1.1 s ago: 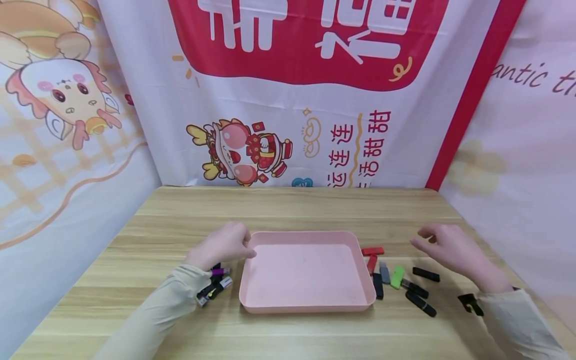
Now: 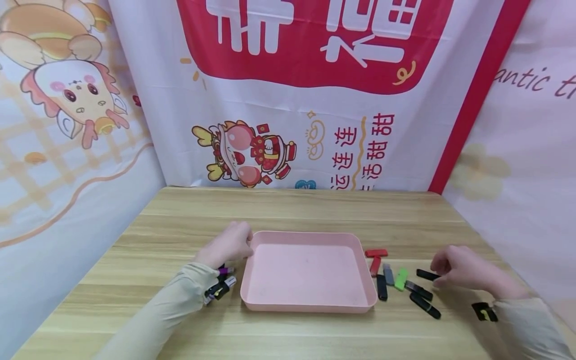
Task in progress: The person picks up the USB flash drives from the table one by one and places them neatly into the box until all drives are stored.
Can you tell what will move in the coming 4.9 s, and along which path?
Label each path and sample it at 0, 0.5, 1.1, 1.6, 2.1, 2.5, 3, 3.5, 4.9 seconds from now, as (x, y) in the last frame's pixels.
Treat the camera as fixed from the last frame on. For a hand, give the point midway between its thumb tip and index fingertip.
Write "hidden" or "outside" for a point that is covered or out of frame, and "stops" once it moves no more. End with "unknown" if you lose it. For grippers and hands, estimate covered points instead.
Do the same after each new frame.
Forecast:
black USB flash drive: (429, 275) (430, 276) (428, 275) (429, 275) (429, 272) (428, 268) (413, 257) (385, 246) (344, 243)
right hand: (427, 278) (431, 279) (431, 279) (433, 280) (432, 278) (429, 273) (415, 263) (386, 252) (344, 247)

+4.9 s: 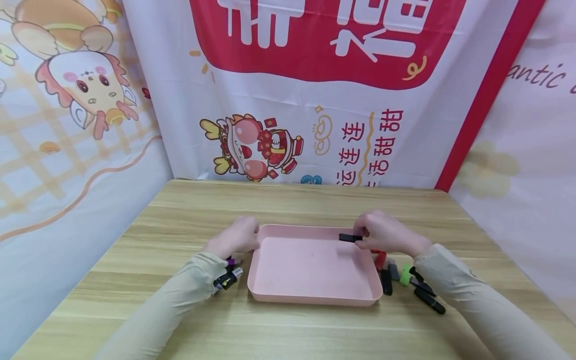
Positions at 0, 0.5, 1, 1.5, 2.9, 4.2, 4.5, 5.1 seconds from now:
right hand: (350, 242) (347, 243) (347, 242) (349, 241) (360, 233) (415, 267) (417, 269) (418, 279)

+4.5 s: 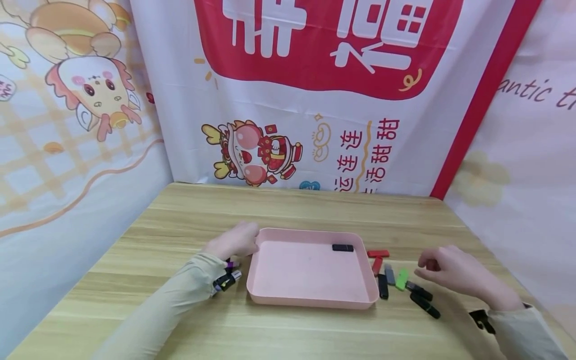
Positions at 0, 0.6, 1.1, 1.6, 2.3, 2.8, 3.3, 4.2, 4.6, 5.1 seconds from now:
rounded black USB flash drive: (425, 305) (425, 305) (425, 305) (425, 305) (425, 307) (424, 306) (421, 306) (414, 291) (412, 288) (410, 280)
right hand: (412, 272) (413, 282) (413, 292) (415, 300) (415, 305) (421, 309) (422, 308) (411, 296) (409, 291) (406, 284)

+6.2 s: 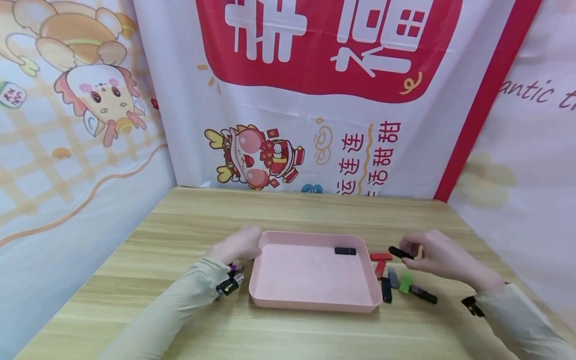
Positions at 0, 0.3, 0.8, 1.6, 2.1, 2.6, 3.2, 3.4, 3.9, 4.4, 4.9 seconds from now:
rounded black USB flash drive: (401, 254) (383, 244) (365, 243) (344, 255) stops
right hand: (396, 259) (379, 249) (361, 250) (344, 257) (345, 255) (345, 252) (350, 248) (357, 248) (377, 251) (398, 259) (406, 273)

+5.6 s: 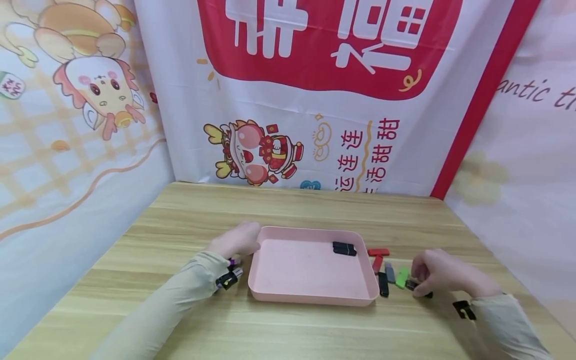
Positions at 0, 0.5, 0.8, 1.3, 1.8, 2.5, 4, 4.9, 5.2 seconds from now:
black USB drive with translucent cap: (418, 288) (417, 288) (417, 287) (417, 288) (418, 281) (410, 262) (387, 250) (349, 249) (343, 250)
right hand: (408, 284) (413, 289) (412, 289) (411, 289) (414, 284) (403, 264) (377, 254) (340, 252) (336, 254)

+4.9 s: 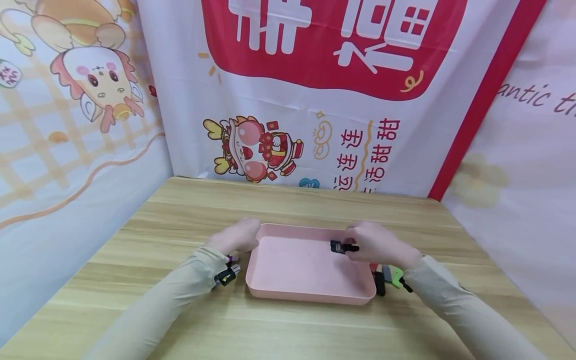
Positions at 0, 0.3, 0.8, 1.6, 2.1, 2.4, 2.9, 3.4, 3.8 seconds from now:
right hand: (339, 251) (334, 253) (334, 254) (336, 255) (337, 243) (352, 235) (378, 249) (392, 265) (393, 269)

